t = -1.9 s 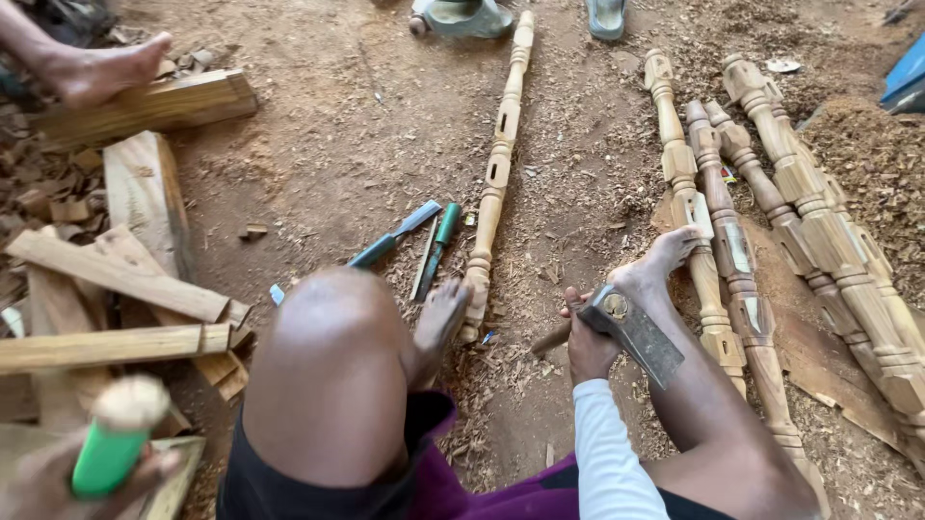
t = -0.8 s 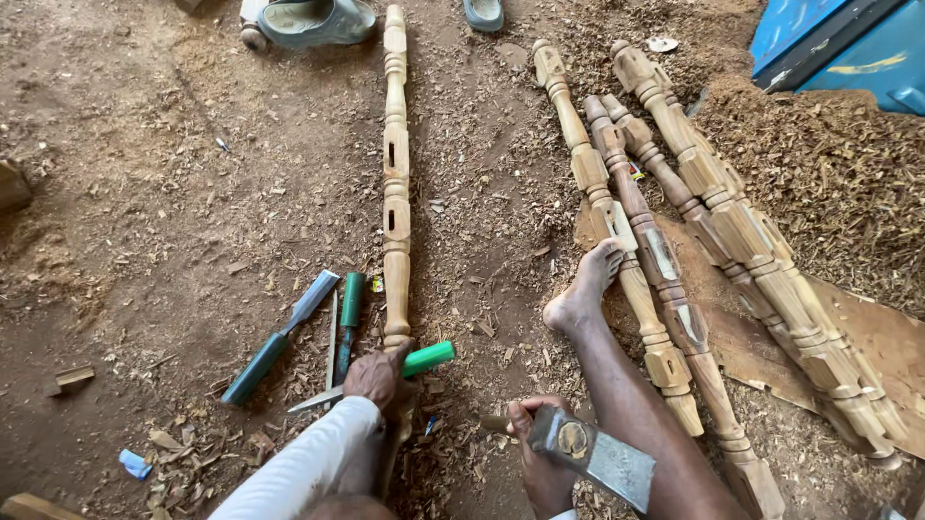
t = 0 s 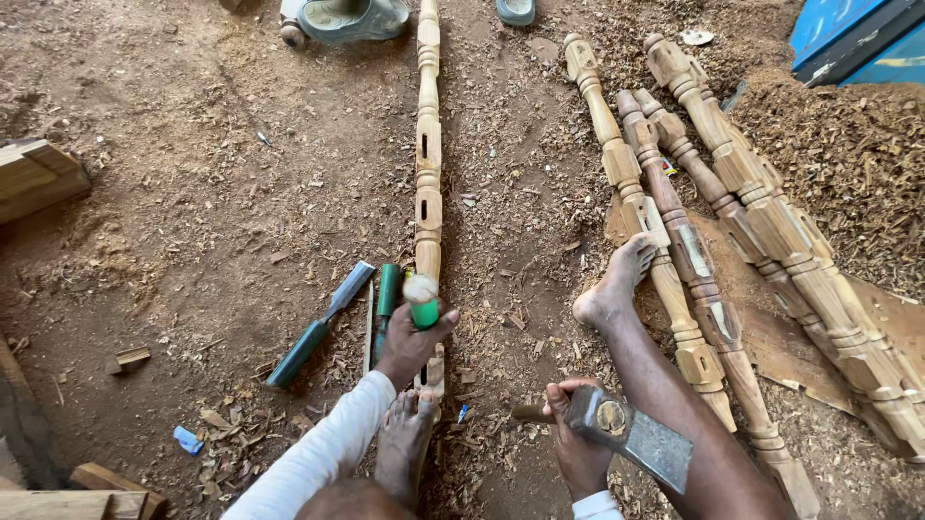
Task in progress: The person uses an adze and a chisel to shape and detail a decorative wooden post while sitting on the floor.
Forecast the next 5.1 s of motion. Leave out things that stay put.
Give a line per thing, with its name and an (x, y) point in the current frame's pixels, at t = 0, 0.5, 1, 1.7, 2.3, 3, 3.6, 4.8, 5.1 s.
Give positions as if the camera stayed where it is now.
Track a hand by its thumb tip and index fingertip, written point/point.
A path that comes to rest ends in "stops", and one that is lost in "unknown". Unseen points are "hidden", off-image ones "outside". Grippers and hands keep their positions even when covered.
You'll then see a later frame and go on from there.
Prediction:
green-handled chisel with wooden butt: (423, 312) (425, 335) (402, 351) (404, 349) (444, 360) (433, 350) (423, 357) (423, 359) (412, 374)
adze with wooden handle: (619, 426) (611, 436) (616, 430) (614, 430) (613, 430) (601, 431) (480, 342) (544, 334) (467, 368)
left hand: (456, 314)/(445, 318) (463, 334)/(446, 336) (439, 340)/(426, 339) (439, 340)/(430, 326) (475, 358)/(460, 358) (470, 352)/(456, 348) (464, 368)/(461, 349) (453, 366)/(448, 341) (448, 385)/(447, 364)
right hand: (550, 392)/(558, 392) (543, 396)/(552, 395) (544, 392)/(555, 390) (542, 391)/(554, 388) (539, 393)/(553, 388) (526, 397)/(532, 389) (490, 360)/(492, 358) (497, 361)/(489, 347) (491, 378)/(494, 386)

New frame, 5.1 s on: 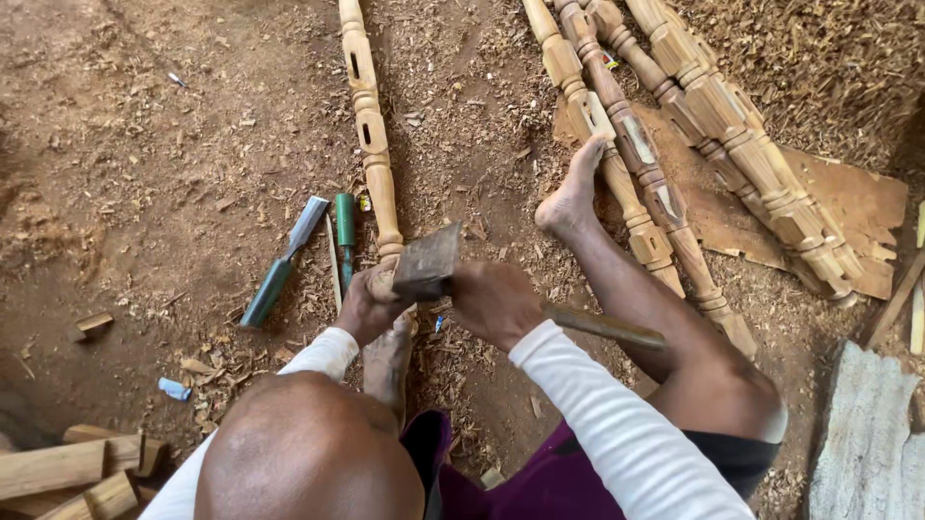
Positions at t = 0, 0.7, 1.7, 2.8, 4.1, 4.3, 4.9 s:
green-handled chisel with wooden butt: (383, 286) (389, 226) (379, 245) (371, 246) (391, 245) (407, 249) (405, 257)
adze with wooden handle: (437, 272) (530, 305) (603, 345) (600, 346) (589, 340) (591, 339) (574, 281)
left hand: (421, 292)/(417, 273) (414, 222)/(408, 214) (429, 239)/(407, 242) (410, 230)/(396, 235) (437, 235)/(414, 244) (448, 243)/(421, 250) (445, 251)/(426, 255)
right hand: (461, 278)/(465, 286) (468, 296)/(466, 290) (614, 112)/(614, 125) (588, 161)/(598, 157) (516, 303)/(521, 301) (517, 302)/(521, 299) (566, 253)/(501, 239)

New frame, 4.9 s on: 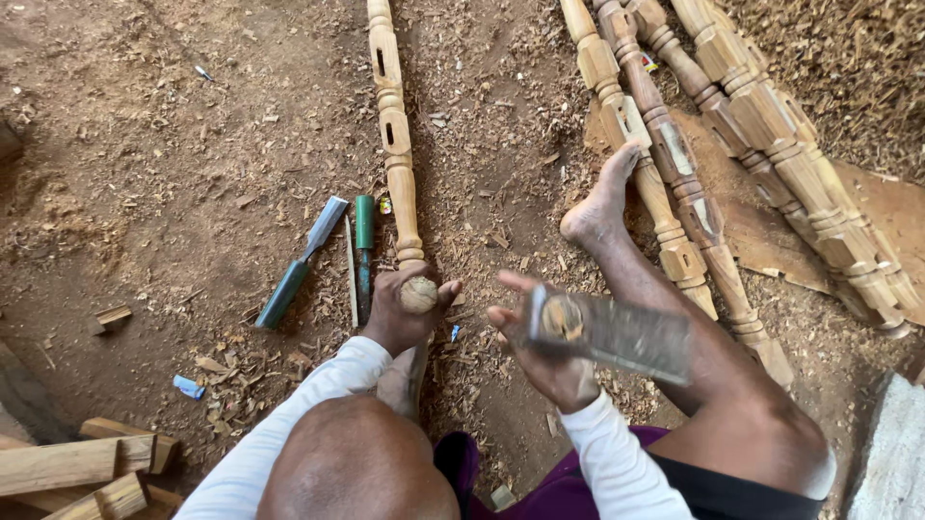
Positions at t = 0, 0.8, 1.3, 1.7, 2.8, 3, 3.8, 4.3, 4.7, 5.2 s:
green-handled chisel with wooden butt: (418, 296) (401, 280) (413, 286) (409, 279) (412, 291) (413, 289) (365, 246) (375, 264) (373, 264) (378, 258)
adze with wooden handle: (593, 329) (467, 286) outside (461, 266) (579, 235) (462, 280) (573, 373) (553, 396) stops
left hand: (459, 291)/(440, 294) (439, 291)/(437, 275) (451, 288)/(434, 290) (446, 296)/(444, 279) (445, 295)/(428, 298) (445, 299)/(438, 292) (405, 238)/(392, 246) (414, 251)/(401, 260) (411, 249)/(400, 261) (419, 244)/(402, 259)
right hand: (584, 300)/(516, 282) (479, 327)/(474, 315) (550, 219)/(558, 160) (485, 299)/(478, 297) (542, 237)/(509, 200) (637, 154)/(619, 148) (638, 132)/(638, 147) (632, 133)/(626, 151) stops

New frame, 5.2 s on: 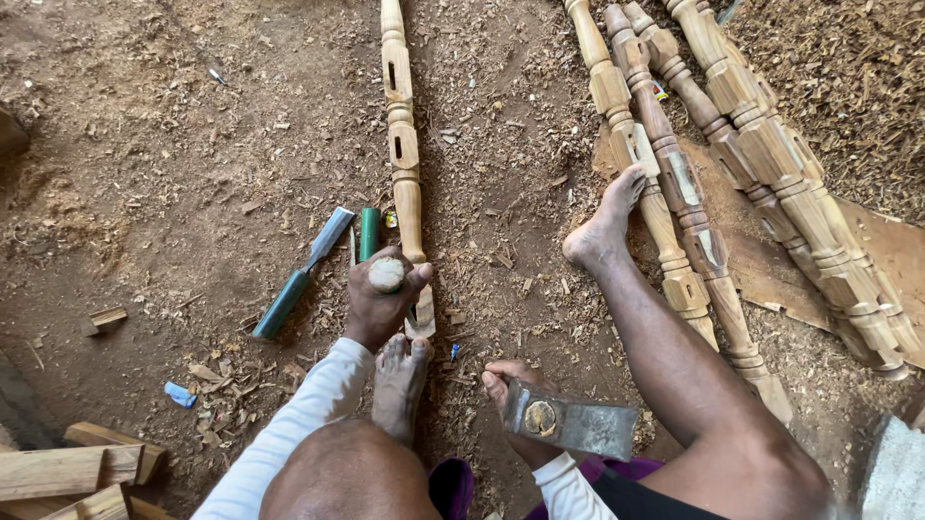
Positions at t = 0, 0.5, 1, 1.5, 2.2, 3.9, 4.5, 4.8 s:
green-handled chisel with wooden butt: (389, 279) (427, 276) (408, 308) (408, 296) (412, 304) (411, 298) (421, 280) (409, 270)
adze with wooden handle: (561, 422) (580, 361) (443, 272) (467, 243) (470, 246) (437, 285) (588, 238) (458, 261)
left hand: (431, 267)/(413, 281) (471, 276)/(441, 290) (448, 306)/(444, 298) (450, 300)/(443, 280) (451, 303)/(444, 285) (447, 308)/(446, 297) (453, 280)/(445, 256) (466, 252)/(459, 229)
right hand: (644, 164)/(636, 182) (544, 304)/(578, 261) (478, 311)/(464, 298) (469, 294)/(466, 288) (463, 295)/(460, 291) (456, 309)/(456, 306) (472, 228)/(474, 201) (446, 212)/(461, 181)

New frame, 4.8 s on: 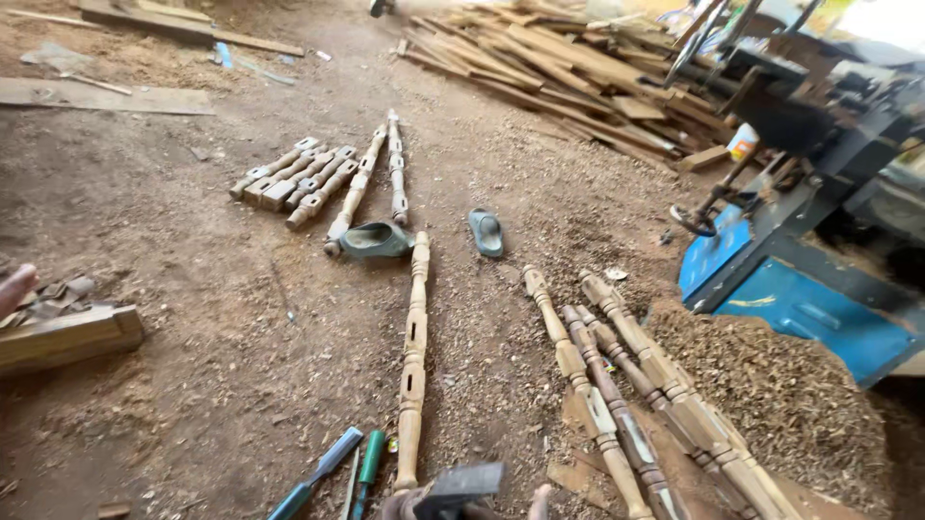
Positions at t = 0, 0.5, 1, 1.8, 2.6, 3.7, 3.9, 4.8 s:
green-handled chisel with wooden butt: (408, 506) (418, 498) (424, 477) outside (401, 495) (417, 467) (424, 464) (396, 466)
adze with wooden handle: (461, 488) (482, 450) outside outside outside outside outside outside
left hand: (461, 490)/(457, 468) (473, 487)/(468, 465) (472, 476)/(467, 454) outside (436, 497)/(420, 491) (430, 493)/(432, 458) (438, 477)/(431, 446) (423, 458)/(412, 460)
right hand: (456, 444)/(468, 421) (489, 420)/(503, 409) (512, 382)/(522, 396) (565, 443)/(566, 472) (556, 438)/(564, 461) (597, 450)/(582, 455) (573, 441)/(571, 451) (566, 437)/(564, 452)

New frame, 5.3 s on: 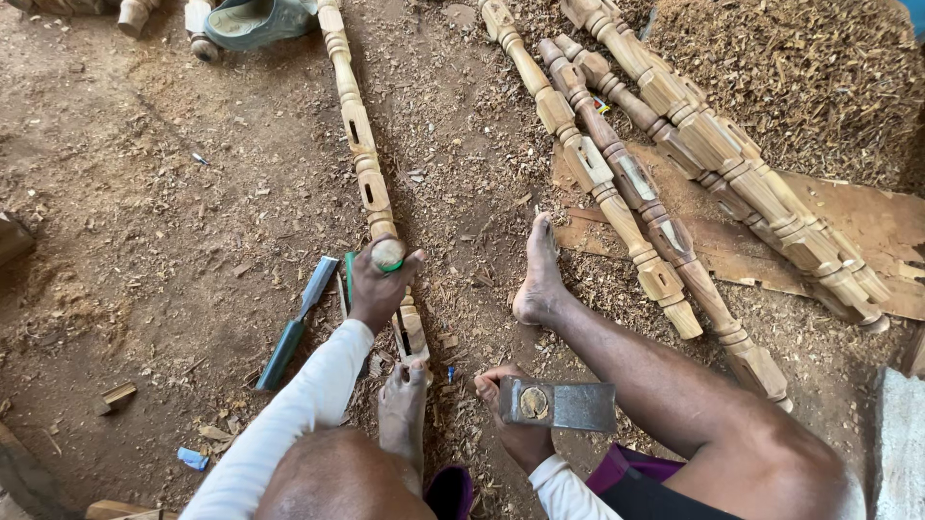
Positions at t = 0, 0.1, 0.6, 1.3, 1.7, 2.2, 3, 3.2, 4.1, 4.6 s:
green-handled chisel with wooden butt: (389, 263) (399, 259) (380, 269) (376, 282) (390, 261) (383, 273) (384, 308) (381, 304) (386, 299) (388, 297)
adze with wooden handle: (551, 404) (550, 405) (547, 405) (547, 401) (540, 401) (525, 400) (413, 296) (428, 270) (436, 254) (417, 289)
left hand: (420, 249)/(406, 261) (429, 252)/(415, 262) (393, 232)/(381, 229) (392, 243)/(384, 247) (417, 253)/(408, 261) (415, 260)/(401, 264) (416, 297)/(416, 285) (422, 304)/(418, 280) (407, 283)/(404, 276) (418, 298)/(416, 284)
right hand: (477, 383)/(480, 389) (477, 385)/(479, 390) (473, 383)/(477, 387) (473, 381)/(475, 385) (467, 382)/(471, 386) (453, 382)/(457, 383) (437, 328)/(445, 318) (410, 321)/(425, 306) (423, 294)/(425, 282) (441, 314)/(442, 312)

